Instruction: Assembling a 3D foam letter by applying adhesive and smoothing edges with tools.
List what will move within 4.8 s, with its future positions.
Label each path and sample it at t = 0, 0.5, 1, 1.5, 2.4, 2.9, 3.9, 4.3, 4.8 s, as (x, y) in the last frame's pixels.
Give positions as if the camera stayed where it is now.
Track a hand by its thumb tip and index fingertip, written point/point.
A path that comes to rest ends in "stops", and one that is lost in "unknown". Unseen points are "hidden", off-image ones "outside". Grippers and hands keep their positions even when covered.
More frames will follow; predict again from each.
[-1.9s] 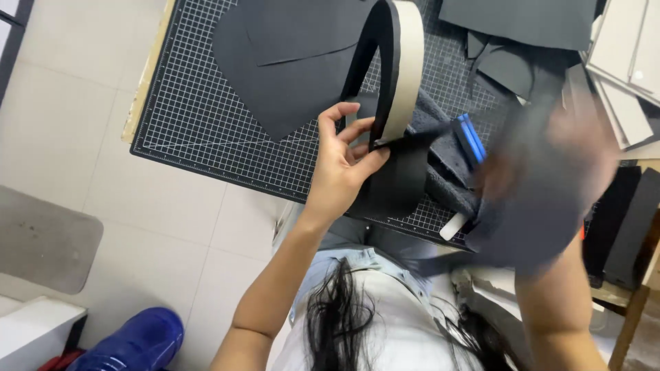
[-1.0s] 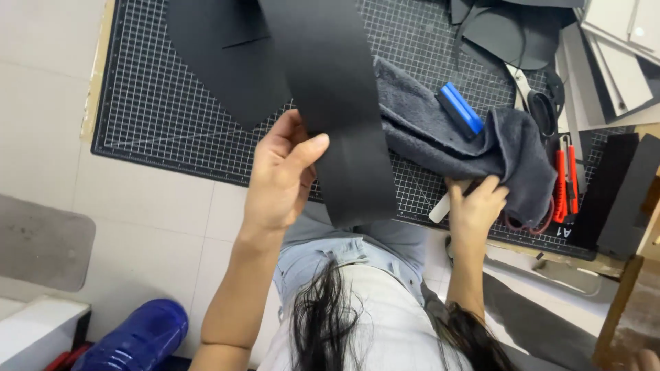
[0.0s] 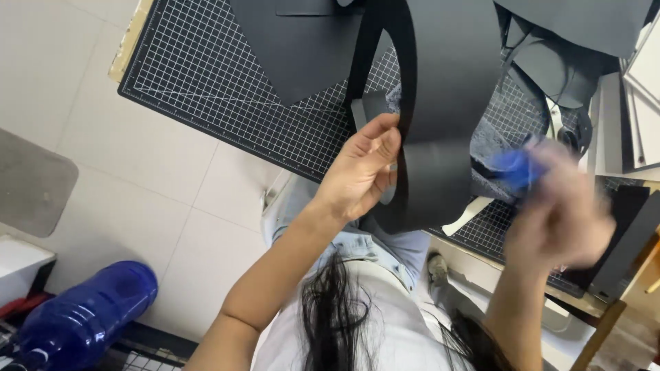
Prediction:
black heart-shaped frame with attached paper strip: (418, 108) (414, 110) (409, 117) (413, 120) (421, 118) (414, 111) (423, 104) (423, 101) (431, 102)
blue plastic scraper: (514, 168) (442, 172) (453, 166) (452, 168) (453, 195) (507, 167) (463, 182) stops
left hand: (395, 136)/(399, 123) (408, 150)/(411, 136) (412, 150)/(419, 136) (415, 145)/(427, 136) (418, 144)/(426, 134) (403, 145)/(409, 133) (431, 157)/(427, 160) stops
right hand: (547, 172)/(551, 160) (467, 176)/(449, 176) (474, 164)/(458, 162) (470, 159)/(451, 163) (471, 183)/(451, 188) (525, 173)/(527, 158) (467, 181)/(491, 160) stops

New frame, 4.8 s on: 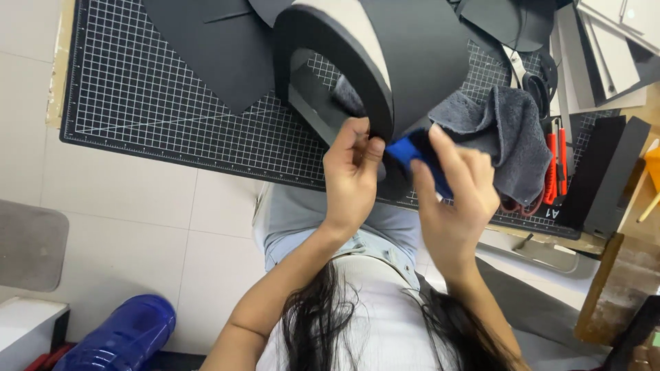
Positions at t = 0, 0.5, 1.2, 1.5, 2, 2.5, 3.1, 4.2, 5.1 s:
black heart-shaped frame with attached paper strip: (369, 82) (353, 118) (375, 100) (345, 106) (335, 97) (325, 101) (334, 105) stops
blue plastic scraper: (418, 157) (417, 147) (427, 137) stops
white bone folder: (440, 189) (440, 189) (440, 189) (451, 190) (479, 192) (435, 156) (428, 157) (436, 165) (423, 153)
left hand: (379, 140)/(377, 139) (371, 139)/(373, 119) (367, 144)/(370, 101) (339, 168)/(331, 92) (315, 126)/(345, 87) (318, 134)/(333, 127) (324, 140)/(331, 141) (327, 138)/(337, 146) (325, 139)/(331, 150)
right hand: (423, 157)/(438, 133) (428, 151)/(438, 135) (458, 167)/(486, 155) (470, 170)/(493, 157) (444, 207)/(430, 173) (399, 161)/(391, 146) (390, 165)/(385, 148) (389, 177)/(384, 156) (386, 171)/(378, 151)

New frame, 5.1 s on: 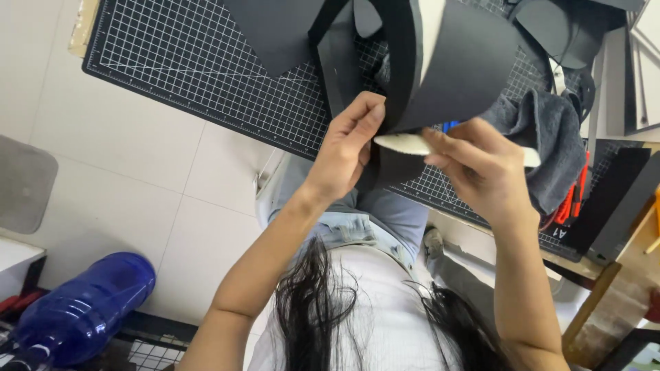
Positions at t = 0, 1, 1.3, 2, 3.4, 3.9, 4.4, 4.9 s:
black heart-shaped frame with attached paper strip: (400, 74) (399, 63) (408, 81) (402, 91) hidden (433, 68) (528, 72) (487, 66)
white bone folder: (457, 149) (551, 126) (550, 110) stops
wooden-handled glue brush: hidden hidden hidden hidden outside outside outside (621, 171)
left hand: (382, 110)/(384, 124) (403, 135)/(403, 97) (403, 143)/(410, 112) (371, 99)/(378, 40) unknown
right hand: (432, 157)/(429, 134) (536, 114)/(544, 96) (509, 32)/(512, 48) (422, 270)/(412, 259) outside outside outside outside/(652, 171)

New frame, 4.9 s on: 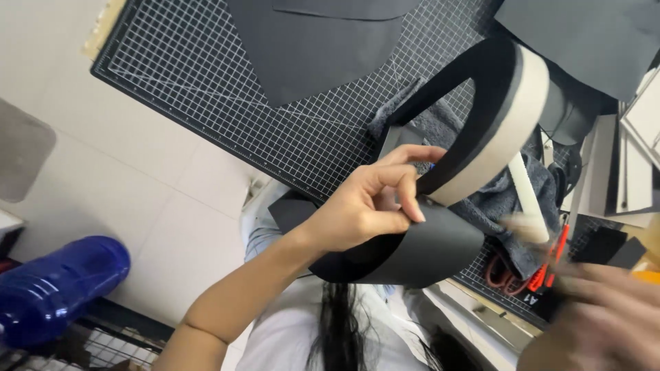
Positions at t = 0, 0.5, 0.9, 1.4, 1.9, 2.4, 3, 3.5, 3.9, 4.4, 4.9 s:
black heart-shaped frame with attached paper strip: (438, 165) (428, 171) (429, 173) (428, 170) (426, 173) (426, 173) (426, 176) (429, 171) (429, 170) stops
wooden-handled glue brush: (552, 263) (477, 264) (477, 267) (568, 258) (541, 208) (539, 249) (553, 239) (558, 249) (568, 246) (566, 270) (578, 264)
left hand: (408, 222)/(411, 221) (410, 230)/(403, 228) (413, 229)/(401, 226) (415, 226)/(407, 224) (425, 229)/(414, 224) (423, 230)/(413, 228) (429, 233)/(418, 228) (424, 226)/(418, 220) (419, 227)/(414, 215) stops
right hand: (616, 273)/(576, 268) (470, 278)/(478, 270) (465, 276)/(473, 268) (611, 312)/(565, 275) (520, 218)/(538, 193) (482, 246)/(509, 220) (506, 234)/(527, 215) (523, 252)/(544, 229) (527, 246)/(547, 235) (552, 264)/(551, 253) (589, 259)/(590, 261)

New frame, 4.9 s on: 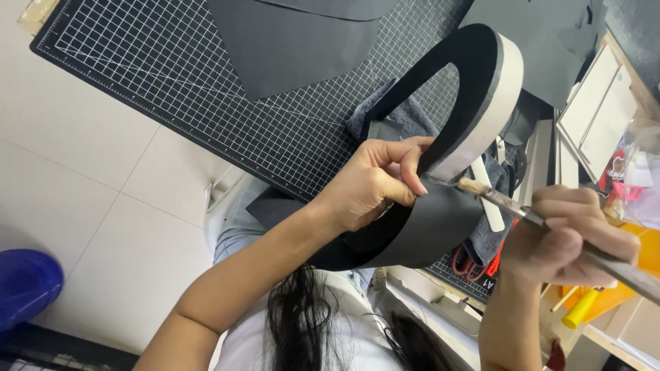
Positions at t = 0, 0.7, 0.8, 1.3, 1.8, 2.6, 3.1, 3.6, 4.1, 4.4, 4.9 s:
black heart-shaped frame with attached paper strip: (425, 148) (426, 152) (428, 153) (426, 155) (429, 155) (428, 158) (430, 162) (436, 164) (443, 167) (445, 166) (459, 199)
wooden-handled glue brush: (562, 237) (563, 238) (551, 246) (556, 245) (571, 210) (516, 277) (549, 261) (538, 276) (583, 249) (601, 234) (651, 287)
left hand: (416, 204)/(410, 191) (417, 208)/(413, 196) (419, 208)/(417, 197) (420, 209)/(416, 197) (422, 210)/(418, 198) (418, 212)/(415, 201) (414, 214)/(414, 203) (415, 212)/(415, 201) (423, 215)/(425, 204) (424, 214)/(427, 201) (444, 229)/(439, 190)
right hand: (573, 231)/(571, 235) (567, 238)/(571, 239) (530, 227)/(535, 232) (531, 214)/(523, 218) (552, 186)/(572, 200) (492, 245)/(492, 245) (530, 212)/(527, 246) (511, 245)/(499, 236) (522, 221)/(524, 214) (526, 222)/(532, 195) (659, 277)/(658, 272)

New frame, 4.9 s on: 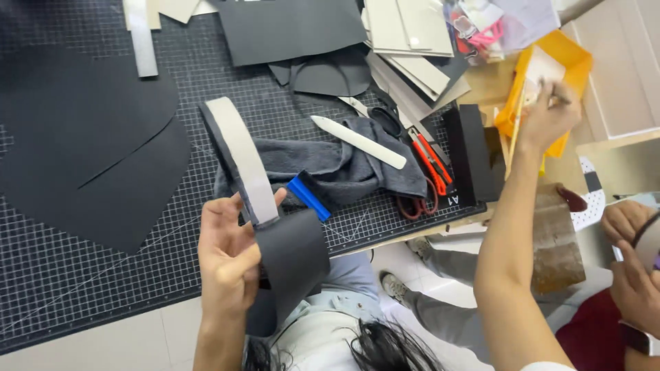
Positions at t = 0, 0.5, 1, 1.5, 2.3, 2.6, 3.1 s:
black heart-shaped frame with attached paper strip: (258, 211) (264, 197) (187, 194) (182, 194) (170, 194) (177, 193) (211, 196)
left hand: (269, 241)/(233, 222) (286, 235)/(266, 203) (267, 227)/(239, 204) (264, 227)/(240, 211) (245, 234)/(219, 206) (231, 236)/(209, 203) (215, 240)/(207, 209)

